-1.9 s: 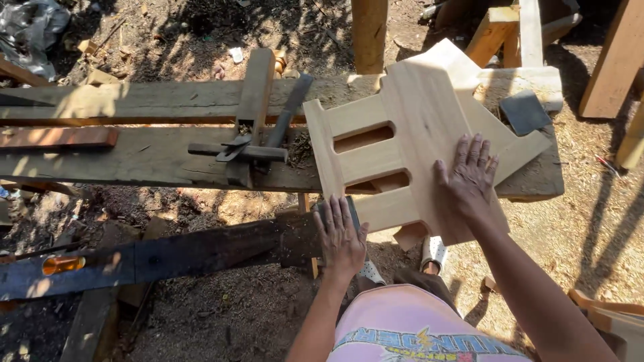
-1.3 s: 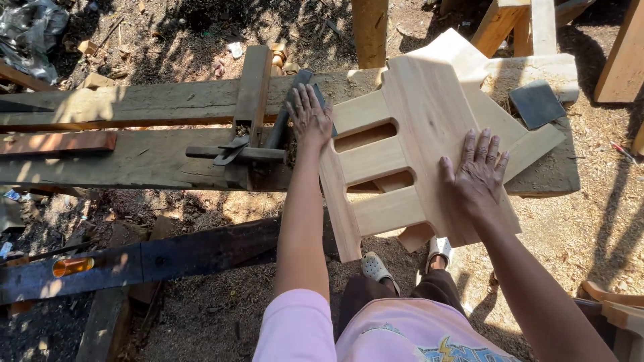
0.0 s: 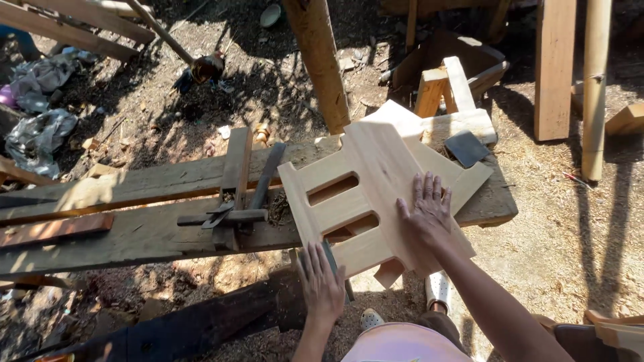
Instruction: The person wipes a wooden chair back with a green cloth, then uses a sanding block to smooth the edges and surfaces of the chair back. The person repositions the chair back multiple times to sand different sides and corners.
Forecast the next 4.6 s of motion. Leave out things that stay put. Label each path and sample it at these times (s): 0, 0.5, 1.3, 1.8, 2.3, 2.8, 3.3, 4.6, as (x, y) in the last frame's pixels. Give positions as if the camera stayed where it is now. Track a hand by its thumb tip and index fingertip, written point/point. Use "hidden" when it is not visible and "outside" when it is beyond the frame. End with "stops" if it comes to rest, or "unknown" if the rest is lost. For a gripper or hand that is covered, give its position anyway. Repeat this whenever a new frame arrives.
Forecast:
slotted wooden chair back: (370, 206) (373, 213) (365, 196) (366, 190) (369, 200) (369, 187) (400, 184) (413, 190)
grey sandpaper sheet: (324, 265) (299, 180) (327, 261) (311, 254) (366, 228) (390, 218) (413, 218) (416, 224)
left hand: (342, 261)/(313, 241) (310, 173)/(286, 162) (351, 262)/(315, 242) (326, 258)/(301, 239) (371, 242)/(353, 209) (396, 237)/(387, 204) (415, 240)/(410, 205) (435, 232)/(417, 206)
right hand: (399, 199)/(420, 172) (401, 205)/(422, 178) (419, 213)/(431, 188) (455, 259)/(448, 231) (456, 226)/(441, 234) (445, 221)/(431, 224) (472, 236)/(459, 242) unknown

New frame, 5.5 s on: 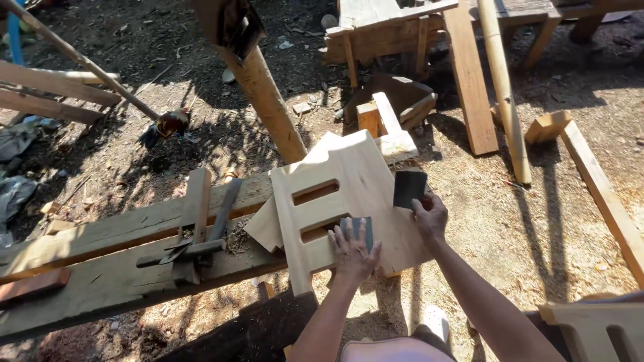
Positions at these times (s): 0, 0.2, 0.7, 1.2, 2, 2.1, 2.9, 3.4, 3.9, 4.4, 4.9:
slotted wooden chair back: (347, 209) (347, 194) (350, 212) (342, 211) (343, 218) (339, 206) (380, 204) (370, 196) (366, 196) (368, 191) (358, 193)
grey sandpaper sheet: (357, 233) (361, 224) (361, 236) (353, 235) (352, 246) (338, 223) (335, 213) stops
dark sanding block: (410, 189) (412, 179) (420, 192) (450, 186) (411, 185) (455, 166) (425, 207) (423, 204) (421, 197) (434, 235) (426, 210)
left hand: (377, 243)/(359, 219) (382, 242)/(360, 216) (383, 246)/(360, 220) (371, 245)/(356, 219) (369, 249)/(355, 224) (358, 236)/(344, 217) (415, 197)/(423, 201) (423, 208)/(419, 204) (429, 216)/(426, 210) (440, 247)/(436, 242) (437, 233)/(431, 225)
right hand: (414, 200)/(418, 195) (418, 199)/(426, 197) (433, 209)/(435, 204) (465, 198)/(471, 192) (418, 190)/(418, 191) (456, 183)/(455, 180) (426, 265)/(439, 241) (416, 260)/(403, 259) (410, 266)/(403, 264) (410, 263)/(405, 263) (402, 265)/(396, 261)

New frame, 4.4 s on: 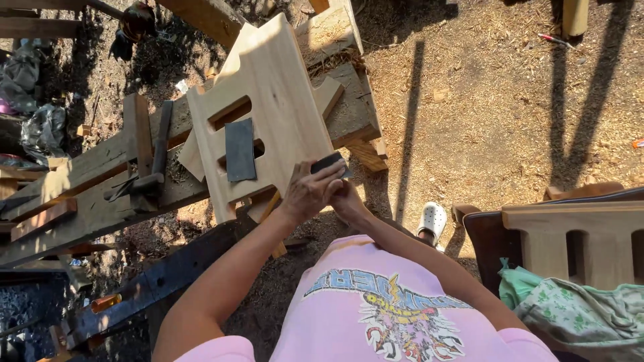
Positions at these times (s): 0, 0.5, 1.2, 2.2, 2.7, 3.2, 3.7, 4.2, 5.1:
dark sanding block: (329, 165) (311, 136) (319, 142) (327, 165) (312, 129) (323, 164) (326, 157) (305, 116) (328, 156)
left hand: (339, 175)/(341, 168) (330, 162)/(329, 150) (330, 164)/(331, 154) (335, 179)/(328, 172) (327, 158)/(328, 146) (330, 176)/(329, 162) (333, 173)/(332, 168) (326, 139)/(313, 138) (335, 164)/(332, 152)
right hand: (319, 193)/(318, 192) (311, 196)/(310, 190) (312, 194)/(312, 194) (309, 194)/(312, 192) (312, 193)/(311, 201) (316, 191)/(317, 194) (313, 192)/(318, 202) (310, 188)/(320, 212) (322, 202)/(332, 213)

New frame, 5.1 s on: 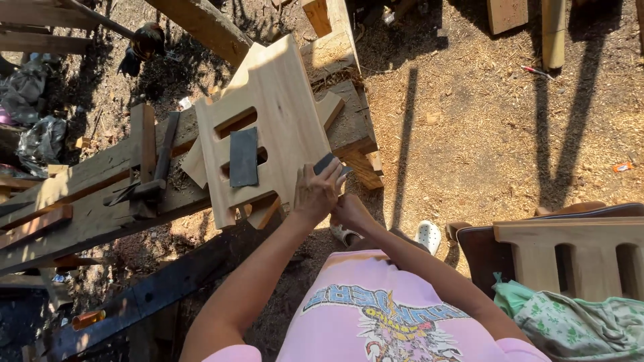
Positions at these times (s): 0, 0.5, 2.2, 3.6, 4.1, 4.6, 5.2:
slotted wooden chair back: (268, 131) (257, 143) (269, 130) hidden (242, 116) (264, 145) (275, 147)
grey sandpaper sheet: (243, 157) (243, 157) (240, 131) hidden hidden (238, 157) (253, 161)
dark sanding block: (329, 166) (349, 160) (398, 218) (411, 233) (393, 221) (362, 201) (347, 218)
left hand: (339, 170)/(336, 159) (343, 192)/(330, 169) (261, 153)/(247, 124) unknown
right hand: (324, 207)/(333, 219) (330, 169)/(322, 158) (390, 240)/(395, 235) (397, 240)/(401, 222) (406, 237)/(416, 221) (367, 201)/(358, 200) (347, 194)/(342, 204)

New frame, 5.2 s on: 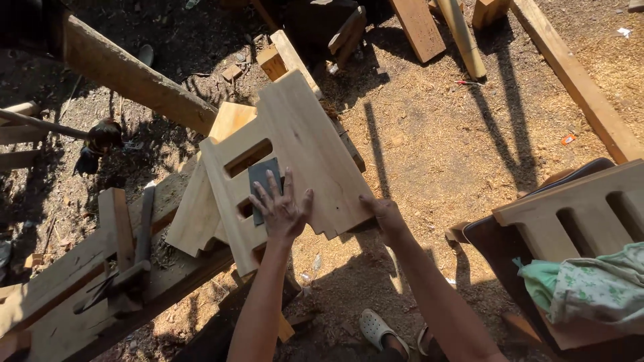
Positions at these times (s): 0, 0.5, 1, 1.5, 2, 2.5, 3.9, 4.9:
slotted wooden chair back: (285, 169) (290, 159) (293, 139) (295, 137) (296, 146) (296, 153) stops
grey sandpaper sheet: (265, 186) (266, 169) (274, 158) (276, 157) (276, 163) (275, 169) stops
dark sanding block: (366, 223) (378, 175) (373, 174) (382, 185) (371, 171) (346, 134) (354, 144) (373, 175)
left hand: (310, 191)/(285, 169) (313, 167)/(283, 146) (319, 152)/(285, 139) (321, 152)/(288, 139) (321, 158)/(288, 145) (322, 163)/(290, 150) stops
right hand: (363, 196)/(358, 210) (378, 184)/(384, 159) (377, 188)/(374, 167) (381, 191)/(371, 185) (373, 176)/(363, 172) (350, 138)/(340, 140) (357, 146)/(350, 142) (375, 179)/(368, 179)

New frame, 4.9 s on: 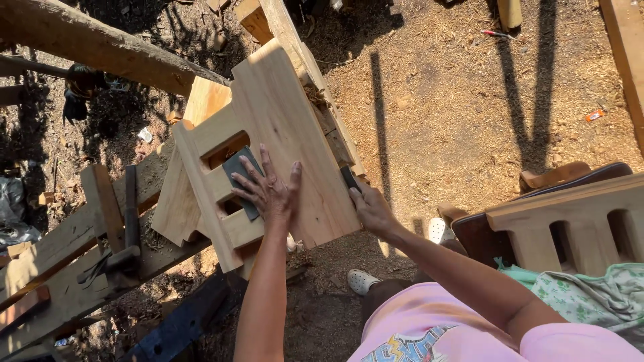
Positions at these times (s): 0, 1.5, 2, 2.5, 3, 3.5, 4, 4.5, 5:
slotted wooden chair back: (267, 156) (262, 157) (264, 161) (263, 161) (260, 166) (259, 166) (260, 163) (258, 169) (261, 173)
dark sanding block: (350, 180) (345, 184) (313, 124) (289, 88) (277, 99) (273, 92) (268, 68) (261, 59) (275, 77)
right hand: (350, 188)/(344, 184) (346, 196)/(339, 166) (327, 146)/(307, 112) (292, 99)/(282, 78) (300, 121)/(267, 87) (290, 106)/(266, 79) (272, 81)/(261, 65) (263, 78)/(255, 55) (273, 81)/(261, 68)

